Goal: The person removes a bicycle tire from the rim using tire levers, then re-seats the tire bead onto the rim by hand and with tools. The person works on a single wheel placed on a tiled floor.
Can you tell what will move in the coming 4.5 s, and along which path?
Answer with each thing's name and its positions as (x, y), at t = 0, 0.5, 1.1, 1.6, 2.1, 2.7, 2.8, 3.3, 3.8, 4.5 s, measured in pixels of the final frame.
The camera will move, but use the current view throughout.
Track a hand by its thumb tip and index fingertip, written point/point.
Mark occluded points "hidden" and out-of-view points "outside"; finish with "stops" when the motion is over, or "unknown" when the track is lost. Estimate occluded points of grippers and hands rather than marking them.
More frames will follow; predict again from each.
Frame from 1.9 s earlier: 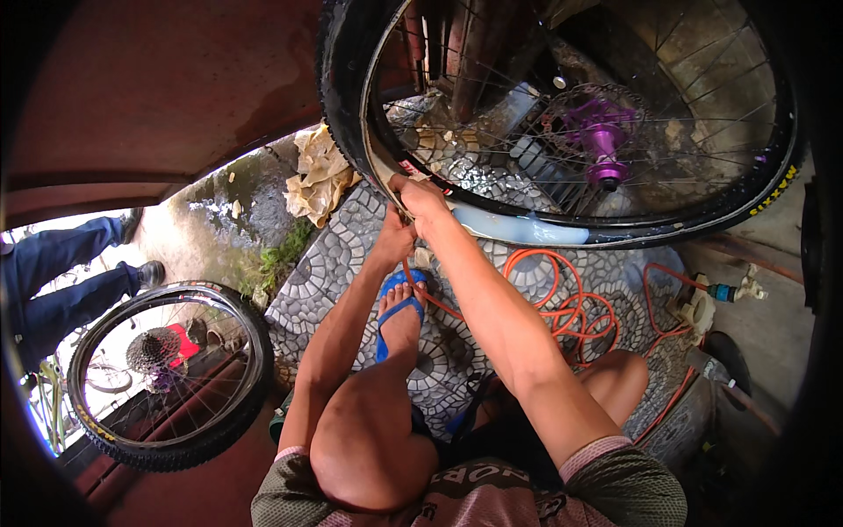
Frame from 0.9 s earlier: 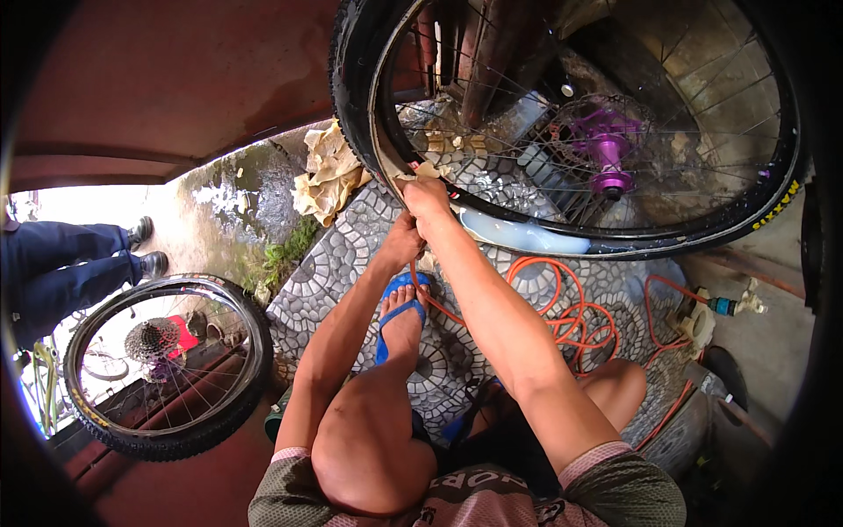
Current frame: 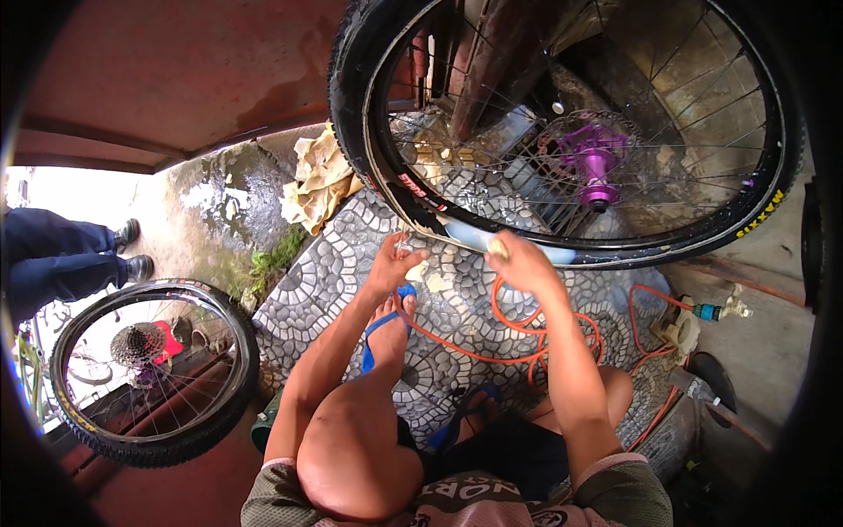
thin orange water hose: (537, 349) (558, 332) (561, 332) (560, 330) (558, 329) (563, 322) (583, 319) (614, 345) (589, 313) (569, 361)
beige scrap of dried sealant: (497, 246) (413, 219) (415, 214) (383, 232) (366, 213) (286, 203) (316, 155) (343, 216) hidden hidden
left hand: (425, 251)/(411, 237) (407, 267)/(408, 270) (395, 257)/(379, 238) (355, 235)/(394, 239) (366, 215)/(362, 226) (341, 199)/(315, 180) (333, 182)/(312, 164) (323, 245)/(314, 222) (335, 208)/(310, 178) (458, 202)/(463, 239)
right hand: (489, 258)/(497, 245) (443, 253)/(460, 231) (413, 225)/(421, 207) (382, 251)/(384, 235) (413, 277)/(410, 271) (513, 323)/(484, 327) (544, 324)/(514, 320) (564, 291)/(561, 258) (523, 254)/(521, 228) (490, 321)/(484, 301)

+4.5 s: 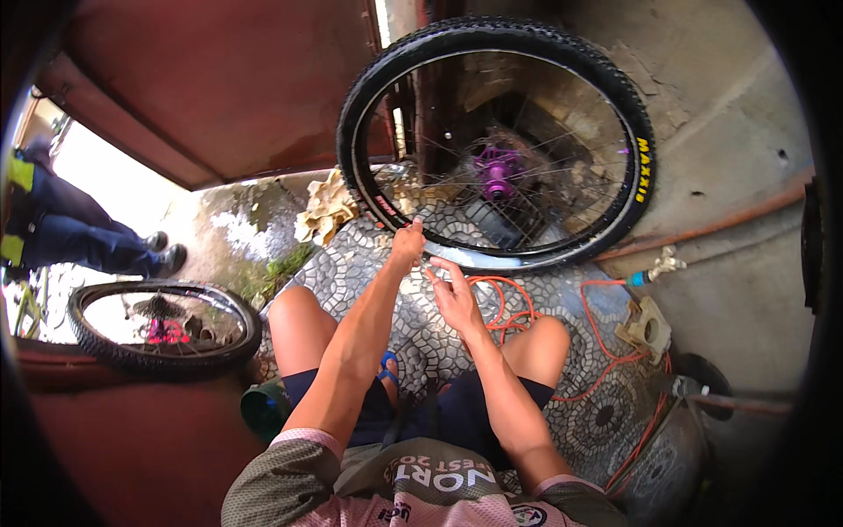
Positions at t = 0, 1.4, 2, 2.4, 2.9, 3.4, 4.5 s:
thin orange water hose: (503, 316) (527, 296) (560, 302) (556, 309) (545, 307) (531, 300) (532, 294)
left hand: (416, 214)/(422, 241) (492, 185)/(497, 180) (490, 180)/(484, 179) (470, 190)/(467, 182) (357, 162)/(363, 163) (361, 152)/(342, 152) (359, 176)/(357, 176)
right hand: (434, 280)/(430, 270) (510, 177)/(510, 178) (505, 209)/(506, 205) (477, 222)/(480, 216) (395, 183)/(395, 177) (376, 209)/(376, 206) (377, 209)/(376, 203)

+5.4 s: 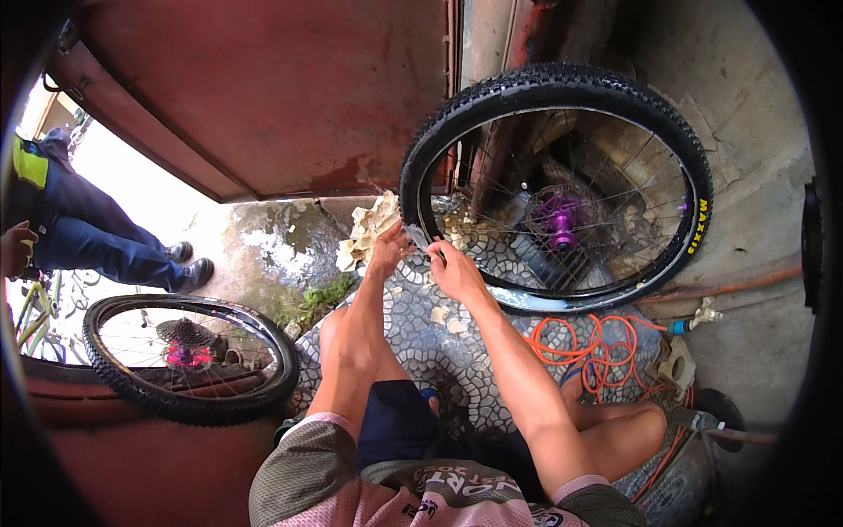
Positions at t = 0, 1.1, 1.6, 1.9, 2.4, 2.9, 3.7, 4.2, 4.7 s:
thin orange water hose: (589, 354) (603, 362) (604, 357) (600, 362) (592, 359) (594, 359) (601, 362) stops
left hand: (405, 228)/(409, 220) (416, 167)/(406, 137) (401, 170)/(401, 149) (466, 255)/(467, 250) (507, 346)/(514, 337) (500, 327)/(504, 323) (435, 204)/(410, 177) (428, 200)/(411, 172) (429, 164)/(403, 137)
right hand: (433, 257)/(433, 249) (444, 200)/(442, 189) (441, 206)/(440, 198) (484, 242)/(486, 231) (518, 274)/(508, 283) (514, 267)/(500, 280) (446, 220)/(441, 214) (449, 212)/(445, 187) (477, 196)/(473, 176)

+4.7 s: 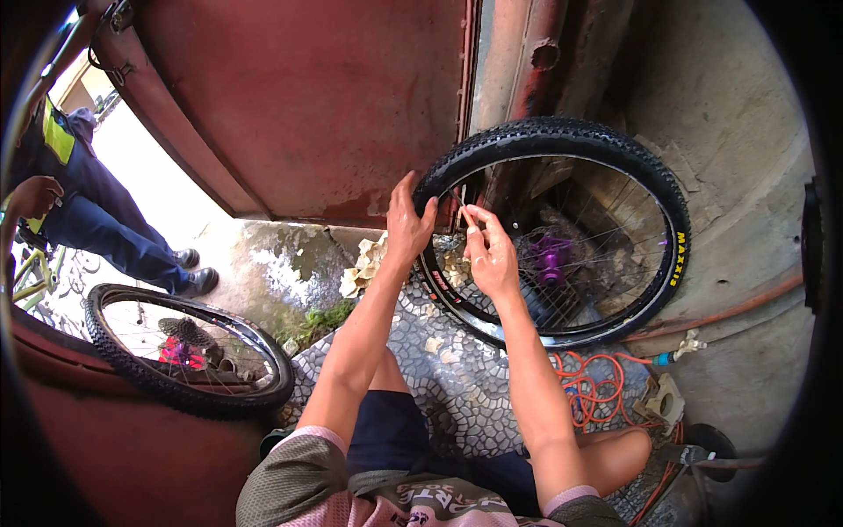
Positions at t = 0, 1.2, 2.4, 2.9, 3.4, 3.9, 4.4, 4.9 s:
thin orange water hose: (585, 386) (603, 384) hidden (596, 382) (595, 380) (581, 379) (580, 380) (574, 383)
left hand: (432, 199)/(411, 173) (502, 151)/(467, 146) (501, 151)/(466, 144) (500, 151)/(467, 142) (434, 187)/(418, 181) (409, 227)/(394, 212) (408, 223)/(397, 204) (417, 218)/(411, 207)
right hand: (472, 228)/(470, 211) (506, 205)/(501, 187) unknown

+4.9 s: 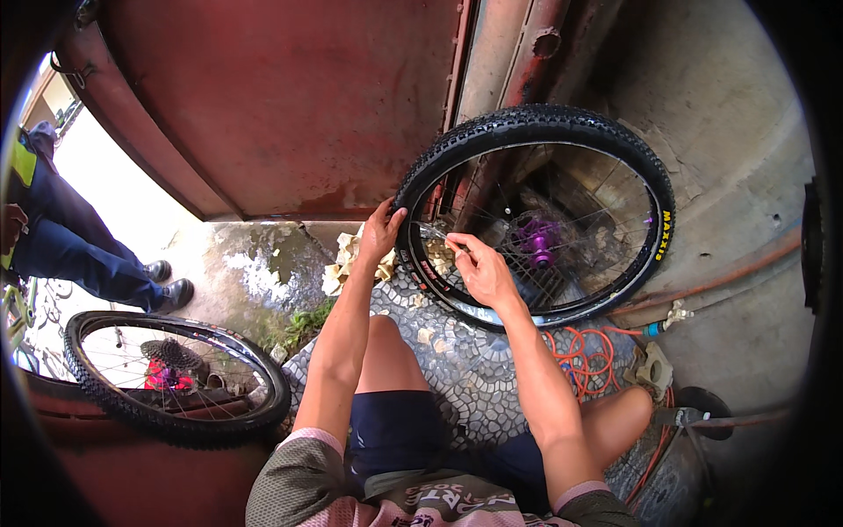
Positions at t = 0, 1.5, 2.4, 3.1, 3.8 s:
Maxxis bicycle wheel with purple hub: (537, 235) (531, 237) (519, 235) (531, 243) (536, 245)
thin orange water hose: (582, 361) (584, 351) (594, 361) (561, 320) (561, 327)
left hand: (405, 210)/(396, 198) (411, 284)/(404, 280) (376, 259)/(353, 250) (385, 256)/(378, 241) (392, 256)/(381, 231)
right hand: (461, 255)/(454, 239) (454, 310)/(451, 295) (434, 284)/(430, 268) (427, 272)/(425, 262) (411, 271)/(407, 258)

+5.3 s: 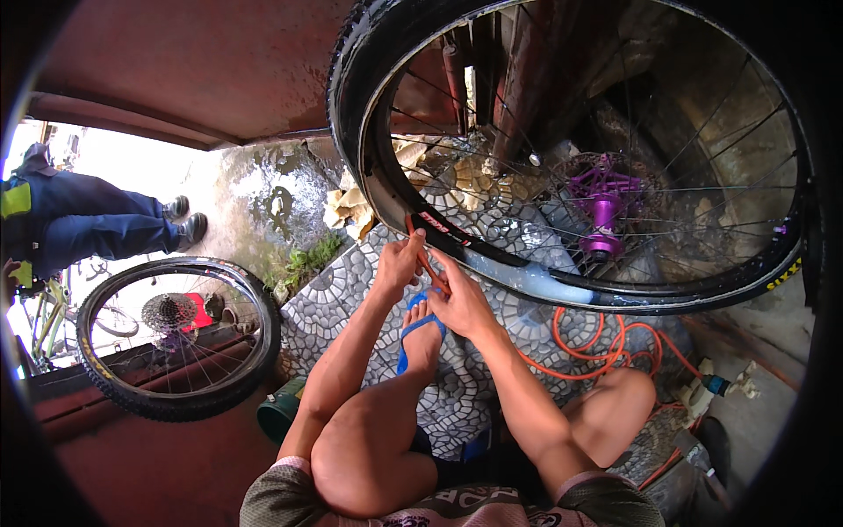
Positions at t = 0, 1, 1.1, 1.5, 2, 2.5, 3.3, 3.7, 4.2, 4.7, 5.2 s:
thin orange water hose: (606, 353) (620, 349) (620, 348) (621, 342) (616, 346) (615, 342) (617, 343) (618, 343) (615, 347) stops
left hand: (419, 227)/(423, 261) (409, 232)/(398, 205) (411, 235)/(401, 206) (407, 231)/(399, 197) (406, 235)/(397, 198) (401, 232)/(394, 193) (399, 232)/(393, 197) (401, 230)/(397, 204) (415, 260)/(411, 266) (384, 233)/(355, 208) (385, 228)/(372, 205)
right hand: (434, 290)/(435, 253) (464, 263)/(463, 256) (464, 262)/(463, 256) (472, 270)/(454, 249) (452, 259)/(438, 239) (457, 255)/(437, 238) (456, 255)/(437, 242) (439, 246)/(421, 228) (427, 296)/(421, 275) (396, 227)/(390, 230) (387, 217)/(385, 221)

